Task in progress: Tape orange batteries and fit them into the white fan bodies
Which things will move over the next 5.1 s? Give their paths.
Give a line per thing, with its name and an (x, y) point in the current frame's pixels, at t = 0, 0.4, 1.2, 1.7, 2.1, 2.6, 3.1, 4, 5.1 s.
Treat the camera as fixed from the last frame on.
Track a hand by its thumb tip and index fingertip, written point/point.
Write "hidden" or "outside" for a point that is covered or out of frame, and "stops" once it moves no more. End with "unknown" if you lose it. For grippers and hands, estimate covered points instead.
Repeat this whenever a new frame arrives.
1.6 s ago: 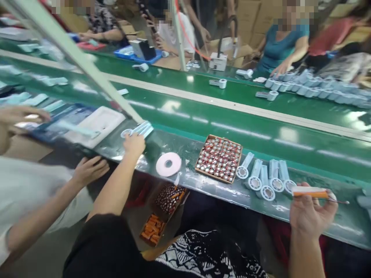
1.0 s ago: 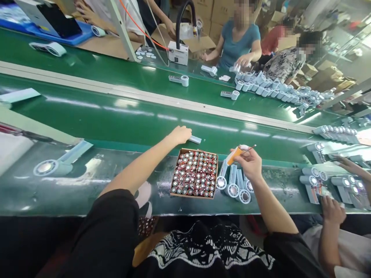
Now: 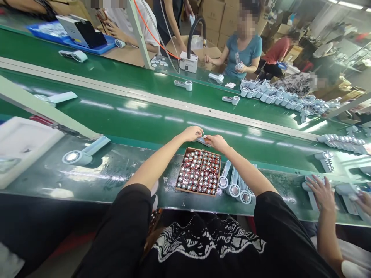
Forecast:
white tape roll: (154, 188) (154, 188) (153, 187) (152, 186) (162, 191) (165, 186) (140, 185) (129, 198) (129, 198)
orange battery: hidden hidden hidden hidden (186, 203) (184, 193) (244, 150) (247, 168) (210, 136)
white fan body: (202, 140) (199, 138) (240, 153) stops
white fan body: (85, 153) (85, 153) (85, 153) (85, 153) (85, 153) (85, 153) (85, 153) (189, 134) (203, 138)
left hand: (200, 136)/(201, 137) (197, 139)/(196, 132) (154, 200)/(153, 191) (154, 195)/(156, 189) (159, 195)/(169, 189) (169, 186)/(173, 180) (168, 186)/(160, 180) (154, 127)/(152, 121) (204, 134)/(202, 132)
right hand: (204, 142)/(206, 142) (203, 142)/(204, 139) (172, 226)/(177, 229) (184, 183)/(188, 184) (196, 172)/(196, 173) (189, 175)/(195, 161) (246, 144)/(248, 143) (246, 165)/(247, 156) (208, 139)/(208, 138)

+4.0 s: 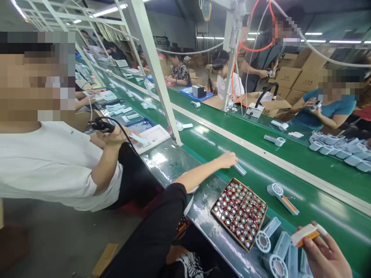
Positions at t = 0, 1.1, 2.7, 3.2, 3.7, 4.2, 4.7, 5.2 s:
white tape roll: (189, 202) (189, 202) (197, 189) (214, 196) (202, 191) (212, 196) (219, 200) (234, 211)
orange battery: (307, 236) (261, 177) hidden (262, 195) stops
white fan body: (239, 168) (251, 177) (255, 179) (256, 191) stops
left hand: (214, 151)/(215, 147) (252, 174)/(250, 171) (188, 194)/(189, 185) (187, 194)/(189, 184) (187, 200)/(183, 187) unknown
right hand: (305, 238)/(309, 227) (255, 180)/(256, 180) (254, 185)/(261, 189) (188, 258)/(193, 259) (202, 233)/(201, 234) (217, 209)/(218, 210) (246, 204)/(246, 205) (254, 206)/(252, 207)

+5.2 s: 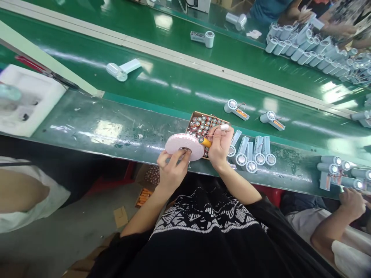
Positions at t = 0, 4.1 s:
white tape roll: (184, 147) (148, 140)
white fan body: (123, 69) (218, 99)
left hand: (183, 158)/(191, 150) (164, 153)/(164, 139)
right hand: (218, 128)/(217, 131) (224, 96)/(224, 99)

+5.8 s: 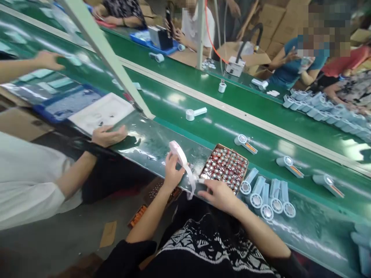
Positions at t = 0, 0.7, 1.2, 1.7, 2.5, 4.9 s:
white tape roll: (179, 154) (186, 151) (186, 151) (186, 151) (190, 158) (199, 135)
orange battery: hidden hidden hidden (230, 168) (224, 174) (234, 164)
left hand: (187, 164)/(183, 156) (189, 164)/(188, 154) (190, 163)/(188, 153) (189, 163)/(188, 153) (188, 168)/(192, 162) (199, 147)/(200, 137)
right hand: (201, 192)/(203, 191) (209, 170)/(210, 168) (203, 172)/(207, 170) (230, 173)/(235, 163) (222, 176)/(222, 171) (227, 164)/(240, 164)

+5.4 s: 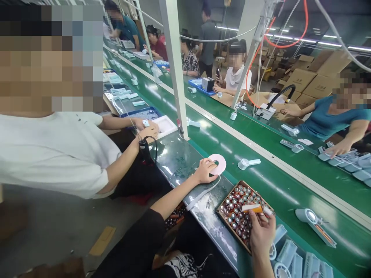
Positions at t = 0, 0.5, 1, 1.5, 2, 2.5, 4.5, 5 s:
white tape roll: (216, 164) (207, 174) (207, 173) (208, 173) (208, 172) (206, 172) (205, 172) (204, 176)
orange battery: (254, 209) (254, 211) (252, 209) (250, 210) (251, 210) (251, 210) hidden (278, 234)
left hand: (217, 177)/(216, 167) (210, 187)/(210, 176) (212, 185)/(209, 177) (209, 185)/(209, 176) (210, 184)/(209, 175) (210, 183)/(208, 174) (200, 185)/(207, 173) (208, 180)/(208, 175)

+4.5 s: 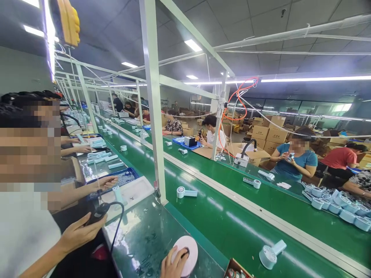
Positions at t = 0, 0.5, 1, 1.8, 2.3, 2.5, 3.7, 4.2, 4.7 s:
white tape roll: (185, 255) (182, 265) (182, 258) (182, 258) (182, 258) (182, 258) hidden (161, 267) (177, 277)
orange battery: hidden outside hidden outside (270, 267) (270, 269) outside stops
white fan body: (271, 253) (271, 253) (265, 255) (255, 258) (259, 263) (259, 263) outside stops
left hand: outside/(188, 257) (186, 273)/(187, 261) unknown

